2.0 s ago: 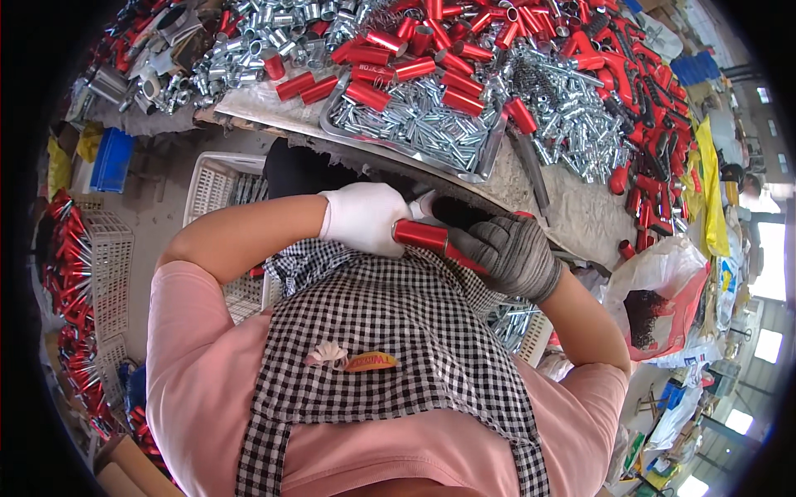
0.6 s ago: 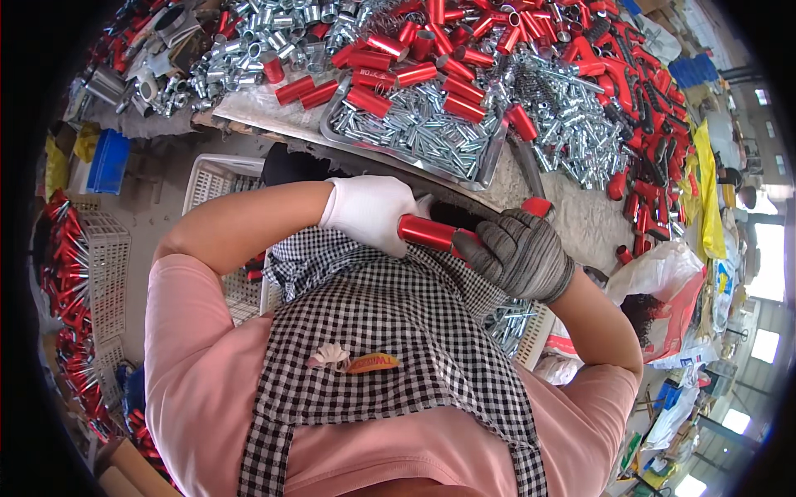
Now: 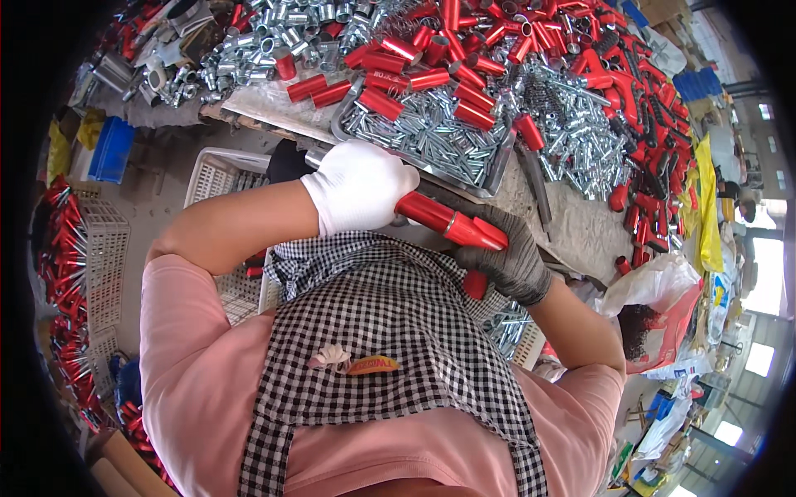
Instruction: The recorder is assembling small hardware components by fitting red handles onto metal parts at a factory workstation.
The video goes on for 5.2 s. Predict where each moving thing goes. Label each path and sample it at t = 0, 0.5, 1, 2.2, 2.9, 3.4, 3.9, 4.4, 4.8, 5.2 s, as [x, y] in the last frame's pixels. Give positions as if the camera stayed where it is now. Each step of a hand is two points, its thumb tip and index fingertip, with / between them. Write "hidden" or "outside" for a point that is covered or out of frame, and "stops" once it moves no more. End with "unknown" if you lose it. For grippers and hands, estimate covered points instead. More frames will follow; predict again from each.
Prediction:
metal tool with red pistol grip: [420, 209] [414, 249] [426, 217] [420, 260] [408, 281] [417, 230] [417, 251] [409, 231] [403, 249] [398, 177]
left hand: [395, 201]/[387, 190] [383, 281]/[374, 268] [405, 226]/[394, 216] [410, 285]/[405, 260] [387, 307]/[382, 297] [409, 222]/[408, 204] [390, 277]/[386, 260] [384, 224]/[380, 215] [382, 264]/[374, 254] [381, 138]/[391, 120]
right hand: [458, 259]/[453, 217] [471, 265]/[451, 253] [468, 256]/[466, 212] [478, 283]/[463, 263] [467, 308]/[444, 290] [460, 263]/[458, 227] [462, 261]/[453, 233] [460, 259]/[442, 231] [451, 267]/[432, 240] [421, 248]/[438, 185]

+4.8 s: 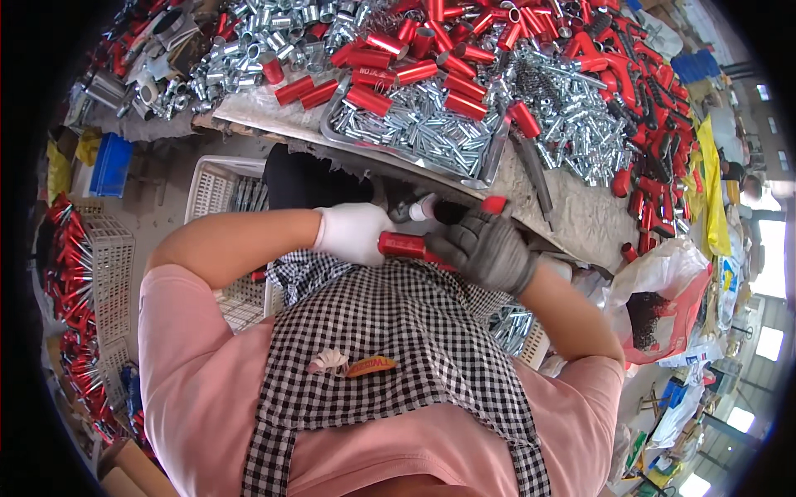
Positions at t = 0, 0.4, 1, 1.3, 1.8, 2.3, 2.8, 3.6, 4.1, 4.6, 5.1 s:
metal tool with red pistol grip: [400, 245] [389, 171] [352, 206] [346, 198] [350, 196] [359, 188] [359, 197] [368, 199] [372, 199] [369, 207] [357, 220]
silver metal plunger pin: hidden hidden hidden [500, 83] [459, 119] [414, 164] [418, 171] [435, 171] [440, 174] [444, 184] hidden
silver metal sleeve cap: hidden hidden hidden hidden hidden hidden hidden [509, 89] [508, 121] [500, 147] [416, 203]
left hand: [381, 261]/[373, 251] [369, 133]/[378, 115] [396, 183]/[409, 183] [397, 169]/[402, 187] [416, 176]/[418, 157] [405, 179]/[414, 163] [411, 189]/[426, 168] [424, 196]/[423, 176] [430, 199]/[431, 174] [425, 214]/[416, 194] [404, 234]/[408, 206]
right hand: [450, 260]/[429, 234] [416, 243]/[430, 177] [504, 106]/[514, 82] [490, 90]/[488, 73] [418, 185]/[399, 154] [484, 52]/[490, 44] [487, 52]/[485, 41] [511, 67]/[503, 53] [501, 100]/[483, 101] [499, 158]/[493, 126] [429, 221]/[413, 195]

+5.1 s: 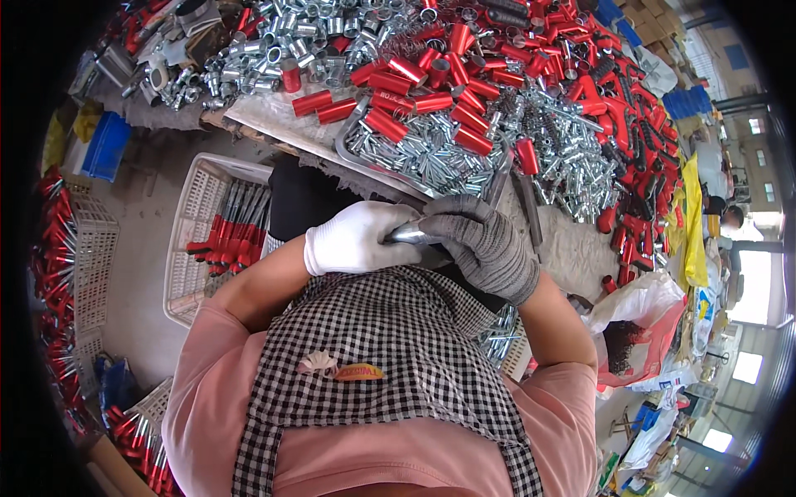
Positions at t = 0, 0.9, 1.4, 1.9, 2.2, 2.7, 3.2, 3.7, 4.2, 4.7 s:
metal tool with red pistol grip: [363, 242] [365, 245] [354, 259] [361, 256] [363, 260] [370, 260] [362, 259] [368, 255] stops
silver metal sleeve cap: [427, 234] [420, 234] [405, 278] [424, 264] [425, 260] [434, 259] [425, 261] [432, 253] [429, 254] [440, 256]
left hand: [408, 259]/[413, 233] [413, 261]/[414, 235] [380, 304]/[379, 285] [400, 292]/[395, 274] [405, 295]/[402, 272] [413, 293]/[414, 266] [405, 297]/[408, 274] [413, 282]/[411, 262] stops
right hand: [436, 251]/[425, 226] [441, 249]/[419, 227] [423, 306]/[400, 296] [426, 301]/[409, 264] [436, 285]/[413, 259] [423, 279]/[441, 241] [438, 279]/[414, 266] [430, 281]/[431, 235] [439, 269]/[432, 239] [451, 262]/[457, 201]

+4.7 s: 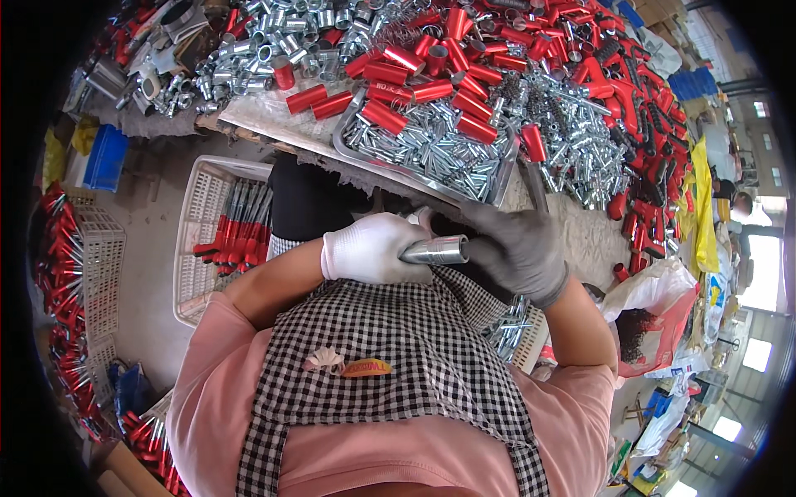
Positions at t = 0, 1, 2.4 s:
metal tool with red pistol grip: [377, 252] [378, 258] [342, 203]
silver metal sleeve cap: [446, 250] [443, 258] [320, 134]
left hand: [423, 280]/[416, 258] [423, 283]/[419, 259] [365, 187]/[364, 195]
right hand: [458, 258]/[462, 194] [459, 271]/[460, 210] [420, 283]/[426, 203]

